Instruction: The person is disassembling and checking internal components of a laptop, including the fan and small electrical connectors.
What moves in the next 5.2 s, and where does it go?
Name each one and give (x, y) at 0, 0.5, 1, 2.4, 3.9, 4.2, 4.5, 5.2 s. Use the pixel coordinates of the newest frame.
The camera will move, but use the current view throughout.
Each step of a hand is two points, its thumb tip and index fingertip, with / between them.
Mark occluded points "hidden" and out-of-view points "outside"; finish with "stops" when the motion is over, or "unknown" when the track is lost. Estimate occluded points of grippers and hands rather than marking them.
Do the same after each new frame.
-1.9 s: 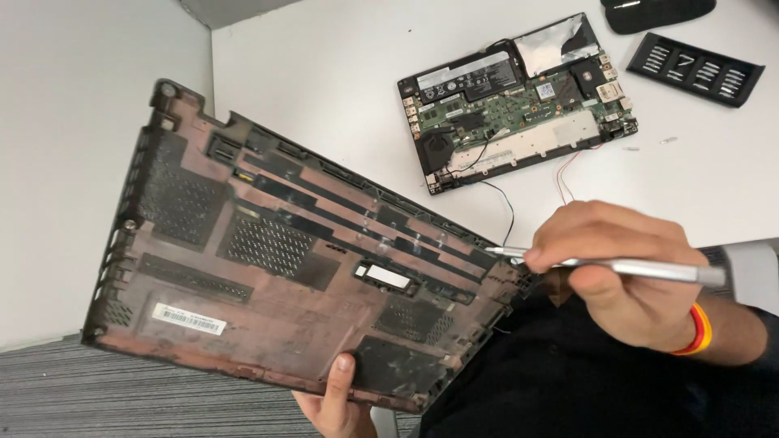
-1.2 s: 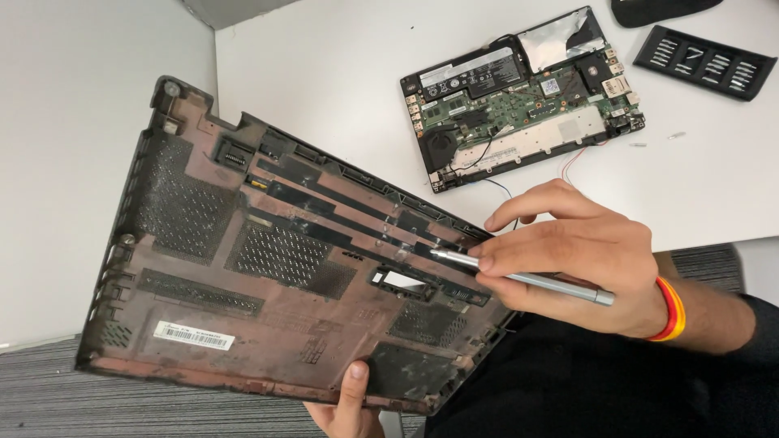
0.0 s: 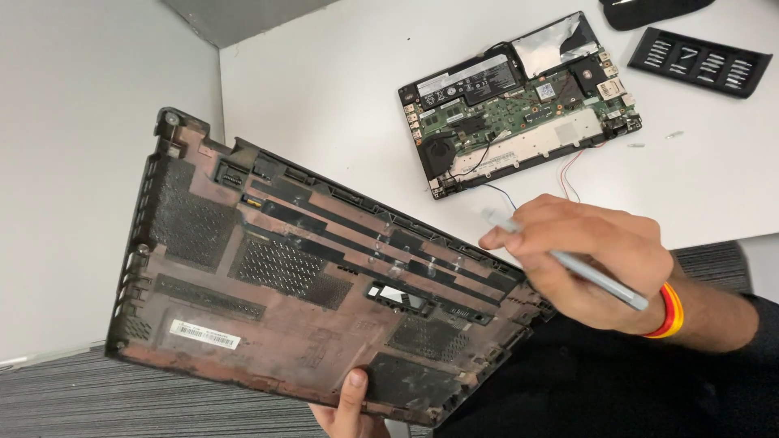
black laptop bottom cover: (310, 286) (335, 255) (346, 252) (356, 274) (347, 260) (354, 267) stops
silver precision screwdriver: (570, 260) (532, 237) (493, 300) (440, 339) (423, 281) (418, 277) (413, 288) (415, 307)
left hand: (359, 367)/(315, 336) (359, 344)/(336, 319) (336, 322)/(353, 304) (295, 339)/(271, 333) (309, 331)/(272, 326) stops
right hand: (506, 265)/(512, 245) (480, 278)/(522, 251) (465, 300)/(488, 297) (419, 340)/(428, 332) (414, 311)/(414, 275) (413, 318)/(409, 276) (409, 314)/(402, 288) (407, 318)/(404, 298)

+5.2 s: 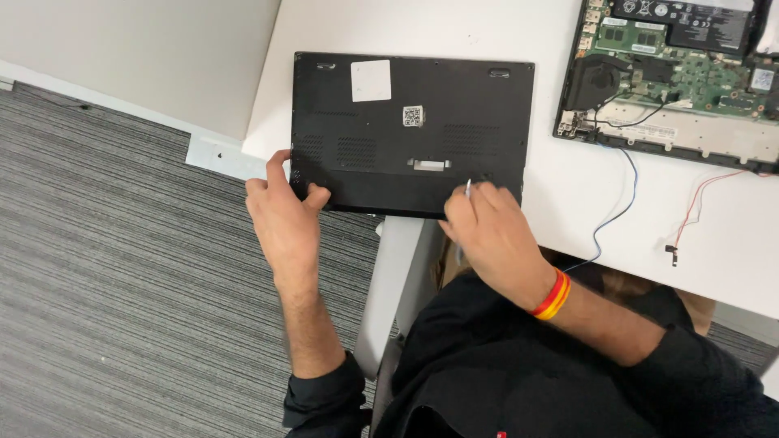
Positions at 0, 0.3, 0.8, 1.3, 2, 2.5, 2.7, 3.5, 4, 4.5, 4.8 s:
black laptop bottom cover: (410, 136) (414, 132) (408, 116) (420, 129) (431, 120) (434, 119) (426, 122) (417, 113) (422, 113) (418, 106) (414, 98)
silver precision screwdriver: (464, 219) (492, 246) (450, 209) (451, 230) (458, 201) (459, 202) (461, 196) (377, 214) (379, 218) (361, 204) (356, 196)
left hand: (321, 188)/(282, 155) (326, 188)/(285, 152) (386, 222)/(383, 178) (375, 198)/(385, 180) (380, 189)/(390, 170) (335, 184)/(302, 157) (336, 195)/(328, 185) (349, 208)/(343, 182) (350, 203)/(344, 174) (354, 191)/(346, 170) (348, 194)/(342, 166)
right hand: (446, 224)/(458, 204) (458, 241)/(481, 242) (443, 221)/(450, 216) (445, 210)/(459, 225) (451, 193)/(463, 210) (450, 196)/(465, 209) (458, 196)/(467, 209) (380, 227)/(383, 220) (379, 225)/(389, 226) (377, 215)/(363, 200) (373, 205)/(365, 200)

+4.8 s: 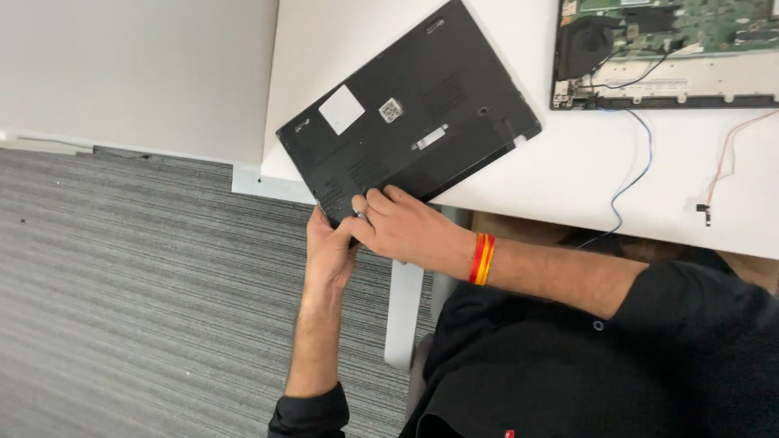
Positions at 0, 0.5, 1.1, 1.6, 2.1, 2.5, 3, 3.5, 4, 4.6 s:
black laptop bottom cover: (407, 122) (409, 118) (381, 116) (373, 117) (378, 112) (396, 108) (410, 108) (419, 96) (447, 114) (440, 105)
silver precision screwdriver: (363, 218) (372, 230) (478, 234) (461, 236) (462, 244) (462, 234) (460, 237) (456, 255) (466, 255) (467, 269)
left hand: (358, 218)/(351, 192) (355, 211)/(349, 185) (374, 227)/(350, 202) (402, 259)/(361, 240) (393, 259)/(352, 236) (389, 248)/(358, 217) (383, 245)/(365, 214) (390, 246)/(364, 204) (407, 254)/(354, 221) (393, 259)/(350, 210)
right hand: (381, 225)/(372, 221) (371, 233)/(381, 231) (433, 238)/(434, 232) (395, 230)/(399, 198) (402, 233)/(401, 199) (409, 223)/(409, 210) (410, 223)/(411, 197) (411, 237)/(420, 217) (404, 246)/(425, 220) (406, 259)/(412, 249)

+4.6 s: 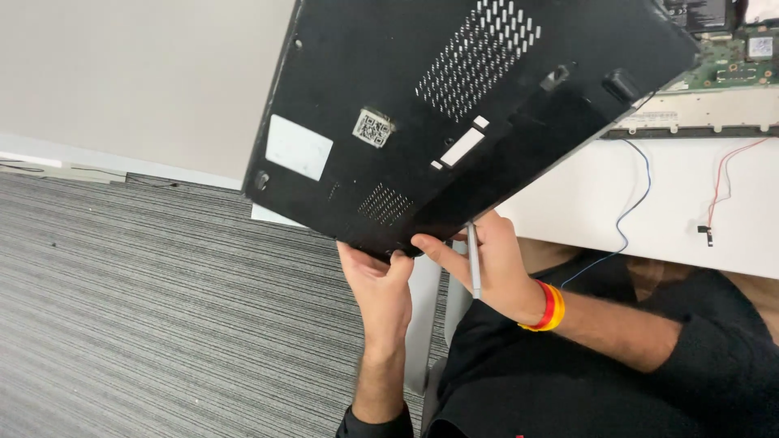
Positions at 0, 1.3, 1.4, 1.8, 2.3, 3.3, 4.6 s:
black laptop bottom cover: (444, 109) (300, 292) (311, 281) (320, 271) (313, 271) (301, 276) (288, 303)
silver precision screwdriver: (473, 258) (517, 357) (518, 357) (539, 381) (599, 314) (531, 309) (525, 315)
left hand: (405, 254)/(365, 209) (382, 239)/(387, 217) (387, 239)/(394, 212) (385, 251)/(404, 217) (381, 269)/(408, 234) (385, 279)/(405, 240) (367, 285)/(388, 277)
right hand: (417, 250)/(422, 241) (453, 336)/(437, 322) (457, 339)/(439, 324) (483, 347)/(480, 351) (553, 311)/(566, 312) (488, 335)/(492, 320) (509, 366)/(500, 345)

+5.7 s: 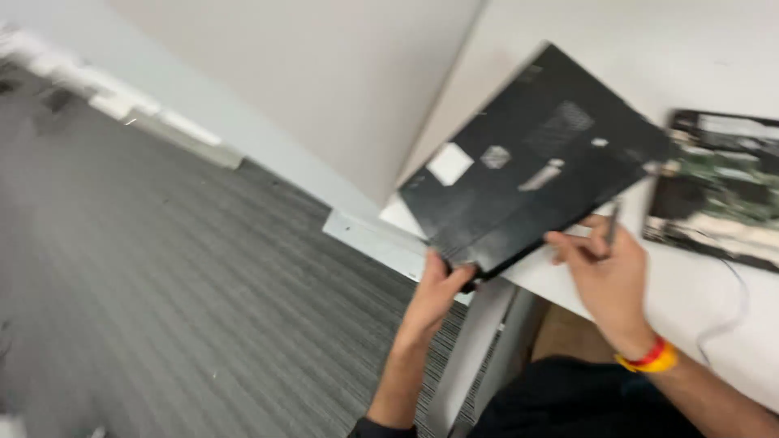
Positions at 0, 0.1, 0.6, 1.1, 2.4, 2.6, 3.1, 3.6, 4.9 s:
black laptop bottom cover: (533, 168) (520, 177) (505, 182) (500, 207) stops
silver precision screwdriver: (612, 227) (621, 196) hidden hidden (774, 421) (671, 404) (693, 408) (775, 407) (701, 392)
small black connector with red wire: hidden hidden hidden hidden (635, 391) (635, 391) (635, 391) (635, 391) (609, 364)
left hand: (470, 266)/(457, 238) (484, 257)/(465, 245) (471, 253)/(441, 235) (524, 272)/(506, 234) (548, 284)/(557, 247) (562, 381)/(606, 368) (605, 386)/(624, 363) (631, 376)/(629, 351) (616, 370)/(606, 352)
right hand: (560, 239)/(598, 254) (567, 222)/(589, 232) (591, 244)/(616, 254) unknown

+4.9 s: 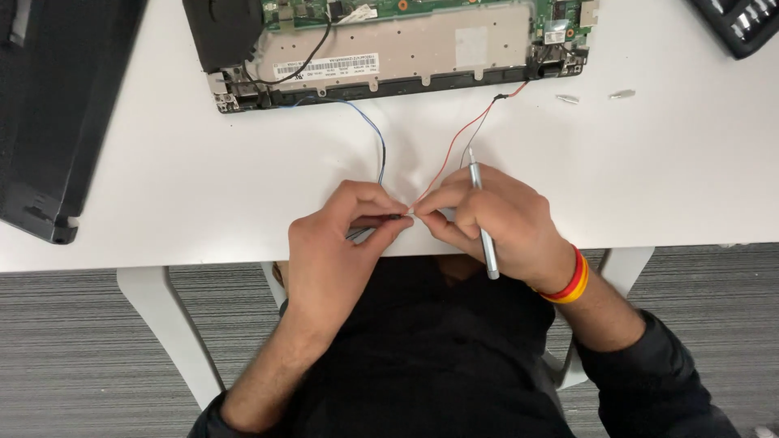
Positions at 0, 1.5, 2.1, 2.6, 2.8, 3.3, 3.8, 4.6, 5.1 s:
silver precision screwdriver: (482, 213) (508, 188) (510, 188) (513, 189) (509, 188) (508, 183) (511, 183) (500, 209) (491, 208)
small black connector with red wire: (399, 215) (410, 187) (410, 185) (403, 188) (408, 182) (412, 178) stops
left hand: (406, 222)/(389, 207) (395, 189)/(396, 169) (393, 187)/(394, 169) (393, 181)/(398, 168) (394, 183)/(393, 166) (398, 185)/(394, 168) (401, 188)/(397, 176) (392, 178)/(371, 187) (395, 180)/(381, 196)
right hand: (423, 220)/(482, 228) (428, 201)/(489, 203) (430, 203)/(492, 204) (433, 198)/(497, 202) (428, 200)/(492, 202) (427, 191)/(488, 195) (434, 188)/(494, 197) (419, 192)/(478, 224) (423, 189)/(475, 220)

